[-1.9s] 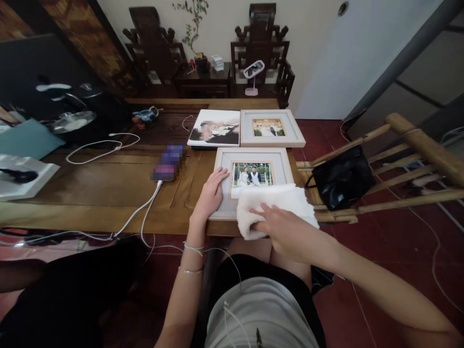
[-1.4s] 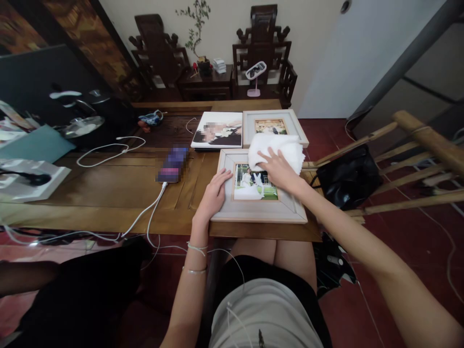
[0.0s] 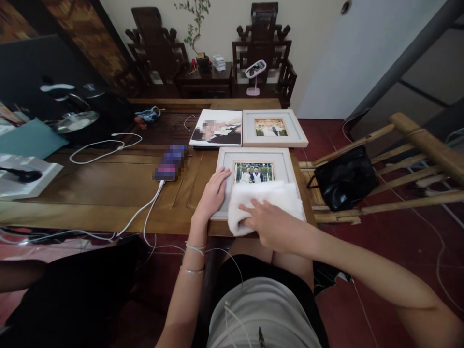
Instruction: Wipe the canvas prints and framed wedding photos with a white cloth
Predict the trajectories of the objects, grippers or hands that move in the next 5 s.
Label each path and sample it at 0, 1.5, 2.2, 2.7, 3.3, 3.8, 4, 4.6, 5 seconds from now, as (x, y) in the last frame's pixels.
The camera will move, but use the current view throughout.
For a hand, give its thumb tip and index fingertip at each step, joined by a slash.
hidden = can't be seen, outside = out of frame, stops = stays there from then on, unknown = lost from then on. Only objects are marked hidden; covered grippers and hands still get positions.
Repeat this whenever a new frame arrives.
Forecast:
white cloth: (265, 204) (269, 197) (303, 177) (242, 150) (300, 175) (288, 157) (279, 150) (283, 206) (274, 151)
right hand: (258, 225)/(242, 223) (255, 218)/(248, 218) (299, 192)/(282, 187) (238, 163)/(229, 164) (296, 195)/(281, 191) (288, 176)/(270, 170) (278, 167)/(264, 163) (281, 226)/(262, 225) (271, 169)/(258, 164)

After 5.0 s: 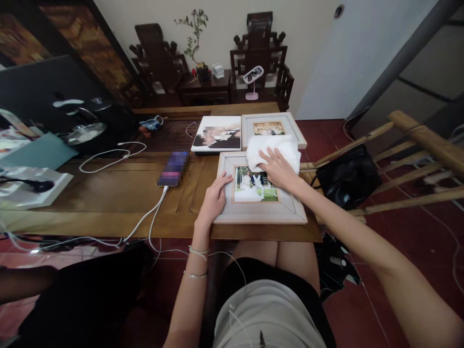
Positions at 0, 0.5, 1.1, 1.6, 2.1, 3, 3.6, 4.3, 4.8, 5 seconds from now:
white cloth: (273, 154) (280, 210) (269, 152) (274, 210) (270, 154) (269, 181) (270, 191) (248, 158) (258, 203) (288, 202)
left hand: (226, 185)/(236, 180) (225, 186)/(236, 180) (226, 186)/(236, 180) (226, 186)/(236, 180) (225, 186)/(236, 180) (226, 186)/(236, 180) (226, 185)/(236, 180) (222, 183)/(224, 166) (222, 181)/(231, 171) (224, 180)/(232, 173)
right hand: (271, 171)/(258, 167) (279, 235)/(260, 231) (266, 168)/(252, 164) (275, 228)/(255, 229) (264, 172)/(253, 167) (268, 200)/(252, 194) (273, 208)/(250, 206) (239, 174)/(227, 167) (248, 227)/(237, 222) (279, 226)/(263, 222)

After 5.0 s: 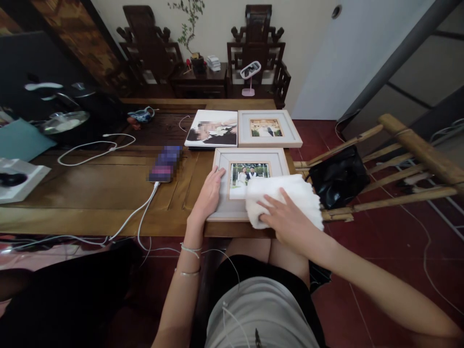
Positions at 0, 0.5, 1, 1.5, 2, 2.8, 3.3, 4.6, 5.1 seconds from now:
white cloth: (283, 200) (254, 201) (311, 195) (269, 148) (277, 148) (298, 169) (302, 180) (280, 202) (269, 149)
right hand: (274, 224)/(258, 220) (246, 223)/(234, 220) (304, 214)/(286, 212) (264, 163)/(251, 160) (273, 161)/(261, 162) (298, 185)/(280, 182) (298, 198)/(281, 195) (278, 220)/(258, 216) (267, 165)/(252, 161)

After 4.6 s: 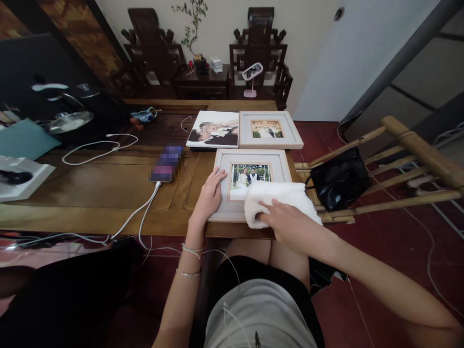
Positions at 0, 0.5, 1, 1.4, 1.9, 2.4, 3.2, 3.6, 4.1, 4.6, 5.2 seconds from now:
white cloth: (280, 203) (270, 150) (270, 206) (269, 153) (272, 207) (271, 151) (259, 177) (247, 160) (287, 195) (251, 196) (307, 187)
left hand: (220, 183)/(230, 175) (220, 184)/(230, 176) (220, 184)/(230, 175) (220, 184)/(230, 175) (221, 183)/(230, 175) (221, 183)/(230, 175) (223, 183)/(230, 174) (221, 178)/(223, 165) (224, 181)/(228, 173) (222, 179)/(228, 175) (225, 184)/(232, 176)
right hand: (279, 221)/(258, 217) (268, 166)/(252, 162) (272, 228)/(251, 227) (267, 171)/(251, 166) (271, 228)/(250, 227) (267, 169)/(249, 162) (259, 194)/(240, 192) (231, 177)/(228, 176) (274, 217)/(264, 217) (238, 216)/(234, 217) (306, 205)/(286, 204)

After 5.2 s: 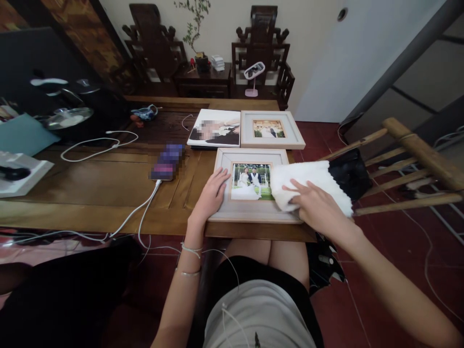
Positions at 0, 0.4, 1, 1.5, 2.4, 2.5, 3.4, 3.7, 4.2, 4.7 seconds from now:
white cloth: (309, 188) (279, 141) (281, 151) (307, 198) (310, 201) (305, 203) (288, 133) (269, 159) (273, 200) (272, 158)
right hand: (307, 206)/(287, 205) (274, 157)/(261, 154) (279, 163)/(265, 165) (311, 219)/(287, 217) (305, 217)/(284, 215) (300, 224)/(279, 222) (288, 160)/(269, 160) (266, 176)/(251, 173) (276, 220)/(255, 216) (268, 175)/(255, 171)

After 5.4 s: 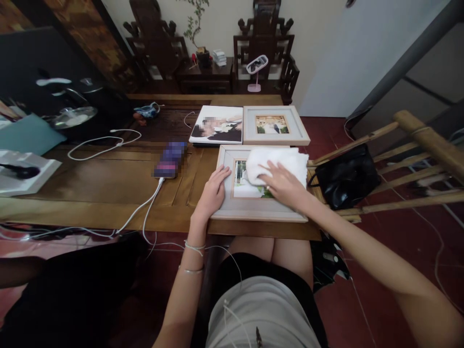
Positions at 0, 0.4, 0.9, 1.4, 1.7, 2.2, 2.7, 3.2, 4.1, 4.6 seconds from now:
white cloth: (277, 167) (275, 165) (265, 202) (264, 152) (266, 196) (250, 158) (247, 197) (290, 201) (295, 202) (307, 203)
left hand: (223, 181)/(234, 172) (223, 181)/(234, 172) (223, 181)/(233, 171) (224, 181)/(233, 171) (224, 180)/(232, 170) (227, 180)/(226, 159) (214, 168)/(229, 160) (226, 171)/(235, 165) (230, 174)/(235, 170) (231, 177)/(235, 170)
right hand: (270, 184)/(255, 178) (268, 179)/(254, 176) (258, 223)/(243, 221) (257, 169)/(243, 166) (257, 217)/(242, 217) (235, 173)/(226, 168) (234, 218)/(225, 215) (275, 223)/(264, 223) (284, 224)/(268, 221) (300, 226)/(279, 222)

